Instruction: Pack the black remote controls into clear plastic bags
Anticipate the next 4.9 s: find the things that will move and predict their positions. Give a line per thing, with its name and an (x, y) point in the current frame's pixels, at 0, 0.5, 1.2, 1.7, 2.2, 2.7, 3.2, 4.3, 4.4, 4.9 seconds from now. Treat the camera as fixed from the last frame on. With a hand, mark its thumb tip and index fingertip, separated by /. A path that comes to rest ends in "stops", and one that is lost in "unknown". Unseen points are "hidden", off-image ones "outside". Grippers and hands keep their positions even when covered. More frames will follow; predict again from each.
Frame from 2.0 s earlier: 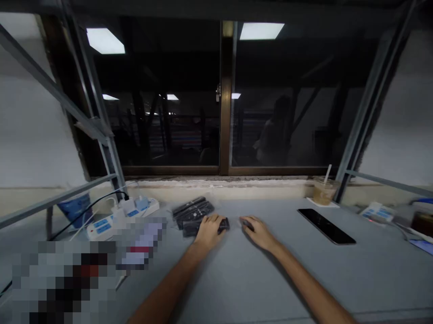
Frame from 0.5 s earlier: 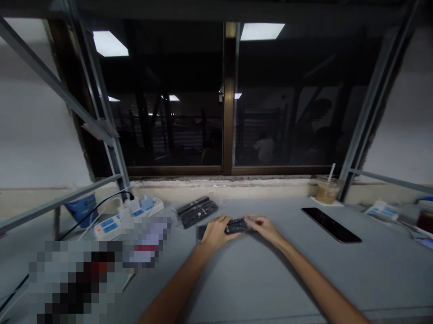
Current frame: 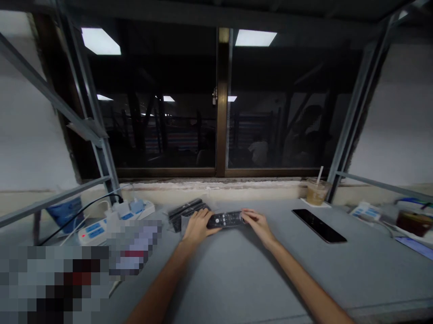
black remote control: (223, 220) (252, 216) (219, 232) (221, 230) (226, 229) stops
black remote control: (191, 216) (191, 216) (191, 216) (191, 216) (191, 216) (191, 216) (191, 216) (195, 217) (195, 216) (223, 223)
clear plastic bag: (213, 221) (203, 217) (210, 207) (214, 214) (225, 219) (227, 214) (246, 210) (249, 207) (263, 218) (263, 218)
clear plastic bag: (195, 218) (195, 218) (195, 218) (195, 218) (195, 218) (195, 218) (195, 218) (197, 216) (197, 215) (226, 222)
left hand: (219, 228)/(215, 218) (208, 215)/(203, 213) (210, 212)/(204, 206) (215, 220)/(210, 213) (226, 228)/(222, 216) (212, 215)/(211, 211) (197, 217)/(198, 212) (195, 223)/(192, 217) (195, 221)/(193, 213) (221, 231)/(223, 220)
right hand: (242, 214)/(240, 215) (273, 208)/(270, 213) (236, 224)/(239, 225) (237, 222)/(240, 223) (231, 229)/(229, 224) (250, 214)/(245, 211) (267, 212)/(261, 212) (258, 222)/(256, 218) (259, 220)/(257, 213) (247, 212)/(245, 213)

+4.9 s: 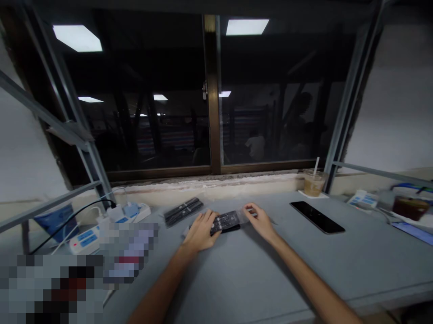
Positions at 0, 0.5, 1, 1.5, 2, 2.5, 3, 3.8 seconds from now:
black remote control: (218, 222) (213, 224) (212, 224) (214, 226) (216, 225) (221, 219) (246, 209) (218, 245)
clear plastic bag: (222, 221) (217, 222) (215, 222) (216, 224) (218, 223) (217, 219) (207, 214) (201, 208)
left hand: (218, 230)/(220, 219) (213, 231)/(218, 215) (220, 230)/(218, 216) (223, 234)/(222, 217) (222, 232)/(222, 214) (218, 227)/(219, 209) (201, 214)/(203, 208) (199, 216)/(194, 218)
right hand: (244, 209)/(243, 210) (242, 211)/(238, 215) (243, 213)/(237, 218) (238, 217)/(240, 231) (236, 219)/(237, 224) (242, 212)/(241, 217) (264, 200)/(262, 203) (238, 229)/(239, 235)

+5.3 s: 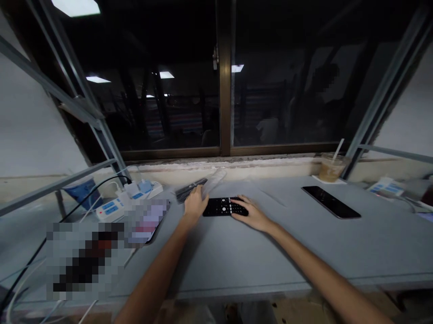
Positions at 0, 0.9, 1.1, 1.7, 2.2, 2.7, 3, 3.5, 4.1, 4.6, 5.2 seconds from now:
black remote control: (223, 202) (225, 201) (224, 200) (232, 201) (228, 202) stops
clear plastic bag: (212, 183) (220, 187) (219, 187) (227, 191) (233, 184) (238, 185) (241, 188) (241, 188) (235, 196) (278, 171) (251, 190)
left hand: (207, 193)/(203, 188) (216, 197)/(215, 196) (215, 197)/(214, 196) (220, 201)/(221, 200) (220, 198)/(221, 195) (226, 199)/(220, 190) (222, 198)/(217, 201) (221, 196)/(220, 203) (201, 183)/(207, 181) (197, 192)/(195, 186) (203, 194)/(198, 189)
right hand: (233, 216)/(230, 201) (235, 214)/(233, 199) (235, 214)/(234, 197) (242, 213)/(239, 194) (241, 207)/(247, 183) (255, 186)/(255, 179) (257, 184)/(258, 180) (241, 198)/(243, 184) (247, 192)/(247, 194) (283, 169)/(280, 167) (261, 193)/(263, 193)

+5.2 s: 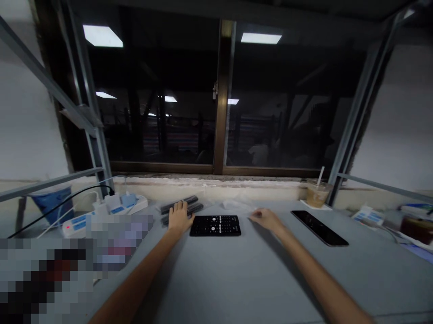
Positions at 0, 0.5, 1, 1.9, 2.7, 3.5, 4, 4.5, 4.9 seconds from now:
black remote control: (185, 212) (185, 213) (193, 203) (209, 219) (215, 221) (230, 226) (215, 239) stops
clear plastic bag: (240, 206) (248, 223) (248, 223) (248, 223) (248, 223) (248, 223) (248, 223) hidden hidden
clear plastic bag: (188, 211) (188, 212) (199, 198) (215, 218) (217, 220) (206, 210) (208, 207) (228, 208) (230, 209)
left hand: (192, 213)/(187, 206) (191, 214)/(186, 208) (198, 208)/(194, 195) (215, 226)/(216, 211) (215, 227)/(218, 211) (194, 210)/(190, 213) (199, 208)/(199, 208) (213, 217)/(214, 213) (222, 222)/(221, 205)
right hand: (252, 215)/(253, 215) (250, 219)/(252, 217) (253, 212)/(255, 207) (239, 215)/(235, 219) (237, 218)/(233, 217) (247, 209)/(240, 209) (233, 227)/(236, 227) (233, 218)/(244, 206) (242, 212)/(234, 209)

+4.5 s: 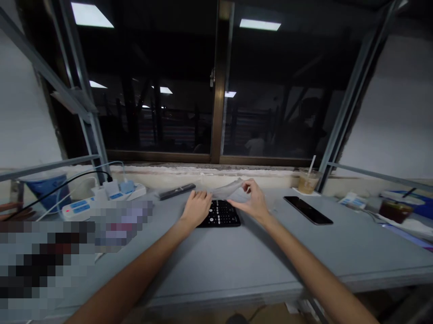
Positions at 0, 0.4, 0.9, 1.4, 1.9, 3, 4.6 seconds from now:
black remote control: (177, 192) (177, 192) (177, 192) (177, 192) (178, 194) (197, 198) (212, 197)
clear plastic bag: (225, 191) (226, 191) (240, 191) (239, 190) (239, 190) (239, 190) hidden
clear plastic bag: (179, 191) (179, 191) (179, 191) (179, 191) (180, 192) (202, 195) (212, 197)
left hand: (210, 200)/(211, 197) (219, 203)/(218, 189) (229, 228)/(223, 203) (189, 194)/(185, 184) (184, 198)/(180, 193) (203, 202)/(196, 195) (202, 202)/(202, 190)
right hand: (230, 200)/(240, 188) (237, 195)/(230, 192) (251, 197)/(253, 190) (246, 195)/(243, 190) (235, 204)/(228, 200) (232, 206)/(226, 200) unknown

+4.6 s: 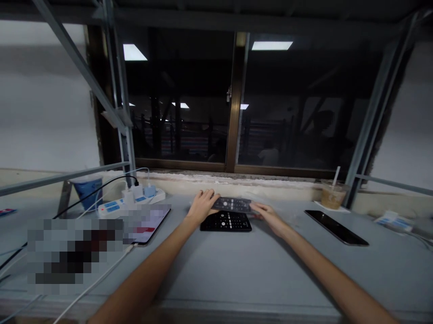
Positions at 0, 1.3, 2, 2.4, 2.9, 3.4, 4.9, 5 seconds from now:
black remote control: (229, 204) (232, 238) (229, 239) (229, 238) (228, 238) (228, 238) (232, 233) (232, 234)
clear plastic bag: (229, 204) (207, 193) (216, 200) (217, 200) (237, 199) (239, 201) (254, 202) (254, 201)
left hand: (219, 209)/(219, 197) (205, 197)/(201, 200) (212, 207)/(207, 208) (212, 207)/(208, 208) (223, 205)/(218, 204) (235, 213)/(233, 203) (246, 249)/(239, 214) (246, 249)/(239, 214)

